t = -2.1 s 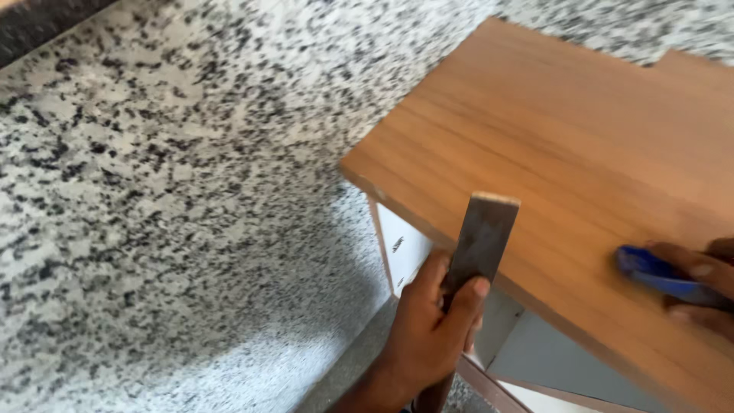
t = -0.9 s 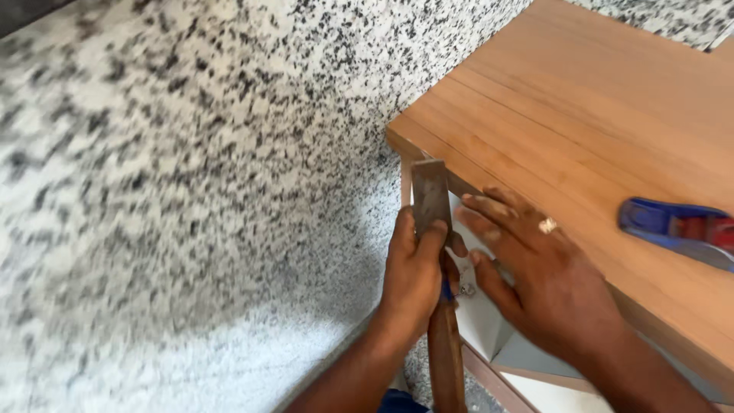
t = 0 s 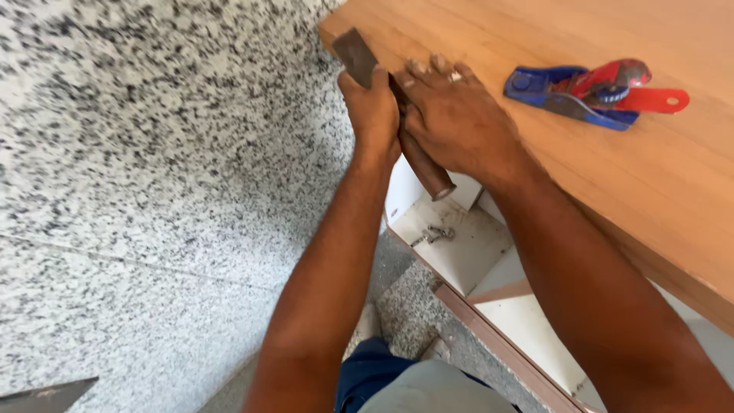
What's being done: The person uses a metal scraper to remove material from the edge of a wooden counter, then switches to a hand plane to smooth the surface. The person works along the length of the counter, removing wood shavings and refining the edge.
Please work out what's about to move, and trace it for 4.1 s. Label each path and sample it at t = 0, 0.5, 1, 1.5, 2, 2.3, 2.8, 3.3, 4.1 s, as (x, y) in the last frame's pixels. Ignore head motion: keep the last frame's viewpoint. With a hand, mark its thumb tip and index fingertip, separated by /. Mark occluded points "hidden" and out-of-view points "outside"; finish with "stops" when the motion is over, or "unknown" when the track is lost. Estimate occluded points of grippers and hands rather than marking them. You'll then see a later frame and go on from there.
wide chisel with wooden handle: (399, 117) (397, 138) (382, 137) (392, 149) (389, 146) (390, 145) (380, 140) (369, 129) (361, 125)
left hand: (380, 66)/(363, 59) (393, 88)/(391, 88) (373, 71)/(386, 90) (378, 76)/(392, 95) (379, 73)/(396, 90) (379, 73)/(395, 92) (370, 70)/(384, 88) (366, 59)/(382, 80) (361, 60)/(376, 78)
right hand: (411, 115)/(405, 73) (391, 181)/(400, 127) (384, 184)/(378, 159) (402, 189)/(388, 200) (395, 185)/(379, 194) (390, 184)/(379, 193) (369, 171)/(358, 176) (360, 160)/(346, 160) (342, 158)/(330, 159)

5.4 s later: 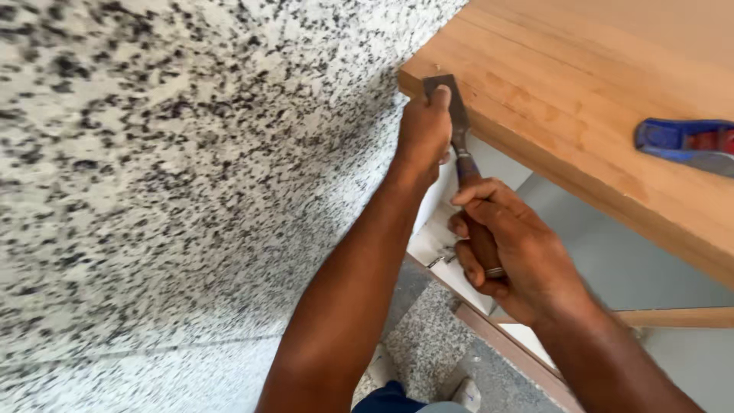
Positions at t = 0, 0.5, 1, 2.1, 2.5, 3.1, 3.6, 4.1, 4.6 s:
wide chisel with wooden handle: (464, 164) (508, 200) (527, 183) (536, 196) (525, 206) (474, 245) (461, 243) (502, 220) (512, 211)
left hand: (440, 95)/(449, 111) (467, 125)/(473, 153) (476, 118)/(481, 148) (483, 126)/(489, 155) (474, 119)/(485, 142) (436, 156)/(452, 167) (436, 152)/(442, 179) (462, 135)/(472, 156) (465, 131)/(477, 150)
right hand: (474, 204)/(458, 208) (534, 277)/(528, 214) (549, 236)/(538, 188) (557, 258)/(548, 211) (541, 253)/(534, 208) (483, 154)/(486, 101) (490, 251)/(502, 189) (528, 267)/(502, 233) (538, 243)/(529, 246)

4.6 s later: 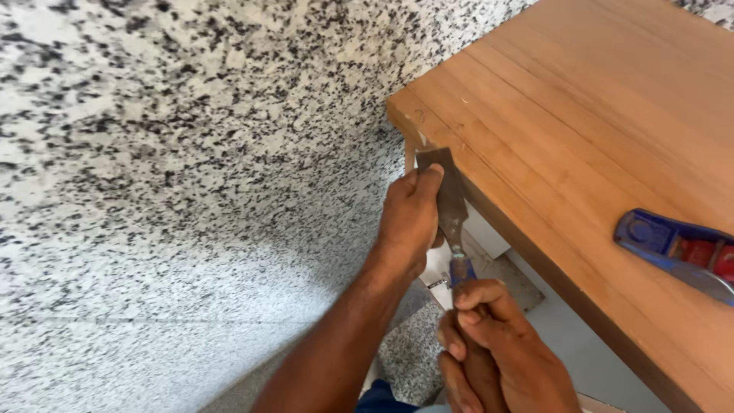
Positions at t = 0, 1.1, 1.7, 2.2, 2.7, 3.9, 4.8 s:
wide chisel with wooden handle: (460, 266) (452, 259) (454, 255) (454, 249) (456, 256) (422, 230) (414, 224)
left hand: (437, 167)/(444, 190) (433, 162)/(437, 189) (431, 154)/(440, 179) (430, 159)/(439, 182) (431, 147)/(439, 175) (411, 132)/(421, 160) (414, 128)/(419, 157)
right hand: (473, 308)/(463, 308) (464, 302)/(454, 295) (461, 285)/(450, 284) (474, 305)/(461, 288) (474, 295)/(463, 282) (437, 265)/(429, 257) (419, 262)/(409, 246)

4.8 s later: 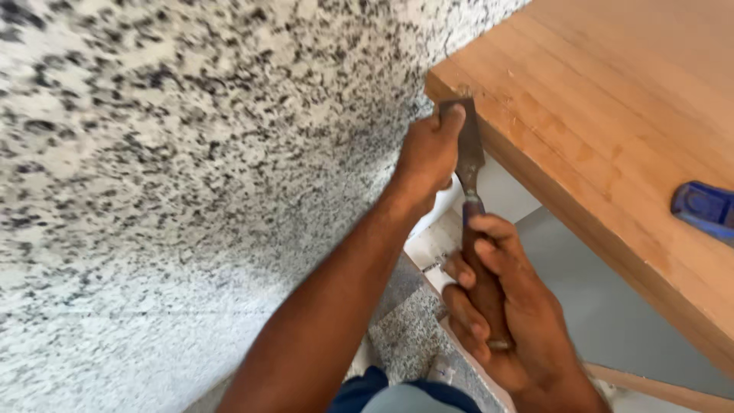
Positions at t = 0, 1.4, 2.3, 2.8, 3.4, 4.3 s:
wide chisel with wooden handle: (473, 209) (475, 195) (453, 184) (455, 183) (546, 244) (628, 294)
left hand: (462, 109)/(467, 139) (457, 98)/(465, 129) (445, 94)/(451, 131) (445, 86)/(450, 123) (446, 105)/(466, 76) (458, 157)/(495, 97)
right hand: (494, 247)/(480, 230) (485, 217)/(470, 203) (466, 213)/(454, 200) (465, 207)/(453, 195) (533, 306)/(553, 234) (597, 366)/(619, 291)

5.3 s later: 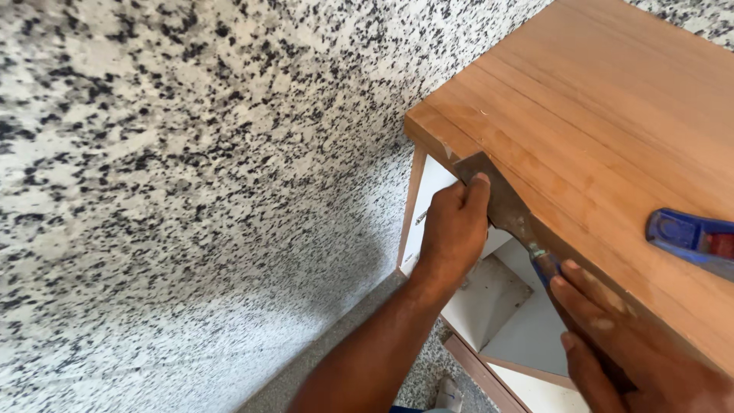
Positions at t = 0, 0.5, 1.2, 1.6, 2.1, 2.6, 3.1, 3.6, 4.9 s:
wide chisel with wooden handle: (542, 262) (580, 289) (570, 296) (557, 308) (547, 279) (595, 311) (565, 317) (552, 307) (569, 290)
left hand: (485, 177)/(483, 223) (502, 194)/(502, 239) (513, 205)/(511, 245) (504, 197)/(502, 237) (497, 186)/(495, 233) (516, 202)/(514, 250) (510, 201)/(509, 243) (503, 193)/(499, 229) (505, 201)/(500, 244)
right hand: (579, 336)/(573, 285) (637, 365)/(617, 317) (614, 378)/(607, 337) (577, 378)/(576, 332) (592, 369)/(589, 324) (634, 384)/(623, 340) (600, 391)/(596, 342) (579, 375)/(578, 327) (621, 380)/(609, 328)

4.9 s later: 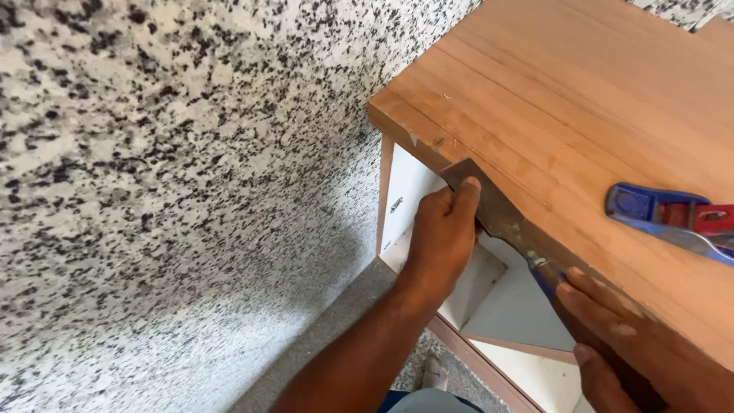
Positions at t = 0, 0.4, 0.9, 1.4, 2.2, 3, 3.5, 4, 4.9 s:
wide chisel with wooden handle: (542, 270) (556, 286) (546, 271) (537, 266) (511, 256) (545, 276) (536, 256) (508, 232) (488, 217)
left hand: (477, 185)/(475, 228) (481, 184)/(480, 226) (484, 181)/(480, 228) (476, 178)/(474, 221) (466, 169)/(469, 203) (472, 172)/(471, 213) (471, 166)/(472, 212) (451, 154)/(452, 198) (437, 145)/(441, 179)
right hand: (595, 352)/(581, 304) (591, 350)/(576, 300) (588, 349)/(580, 298) (573, 352)/(569, 301) (554, 351)/(551, 300) (567, 338)/(561, 289) (580, 327)/(573, 277) (556, 312)/(554, 258) (522, 289)/(517, 236)

